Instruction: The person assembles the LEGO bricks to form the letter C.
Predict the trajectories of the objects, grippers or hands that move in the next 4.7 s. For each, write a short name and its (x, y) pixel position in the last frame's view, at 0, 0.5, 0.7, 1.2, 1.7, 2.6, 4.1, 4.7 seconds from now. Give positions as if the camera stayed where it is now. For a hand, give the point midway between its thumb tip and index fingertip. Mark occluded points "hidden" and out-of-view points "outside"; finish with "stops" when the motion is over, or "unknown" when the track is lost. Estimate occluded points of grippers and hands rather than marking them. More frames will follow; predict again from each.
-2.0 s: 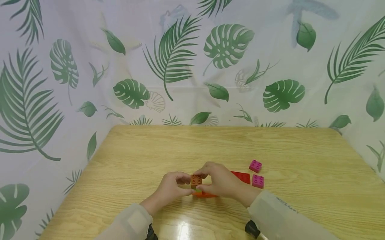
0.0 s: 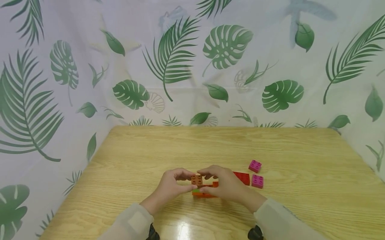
pink square brick: (257, 181) (257, 181) (257, 181) (257, 181) (257, 181) (253, 171) (197, 175) (196, 175)
right hand: (204, 176) (224, 173) (231, 172) (249, 172) (257, 175) (255, 168) (203, 171) (202, 172)

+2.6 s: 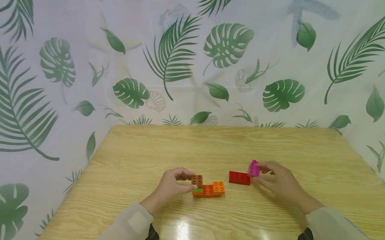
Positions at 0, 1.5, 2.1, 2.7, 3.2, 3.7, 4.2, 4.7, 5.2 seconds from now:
pink square brick: (254, 171) (197, 175) stops
right hand: (255, 168) (203, 171) (202, 172) (202, 173) (203, 173) (203, 172) (218, 165) (232, 168) (238, 170)

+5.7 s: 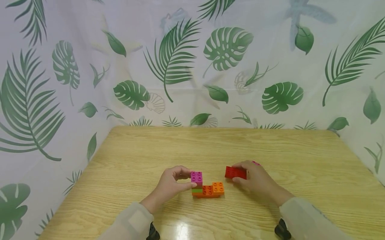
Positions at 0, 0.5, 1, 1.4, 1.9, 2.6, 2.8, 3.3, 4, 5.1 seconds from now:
long red brick: (236, 173) (222, 167) (211, 170) (209, 172) stops
right hand: (235, 169) (223, 163) (212, 166) (210, 168) (210, 170) (210, 171) (210, 171) (209, 171) (215, 171) (248, 161)

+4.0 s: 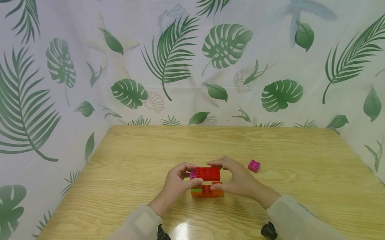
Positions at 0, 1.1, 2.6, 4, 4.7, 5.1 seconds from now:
pink square brick: (254, 165) (253, 166) (227, 175) (222, 177) stops
left hand: (206, 168) (206, 169) (206, 169) (207, 169) (204, 171) (201, 177)
right hand: (214, 171) (248, 159) (229, 171) (222, 173) stops

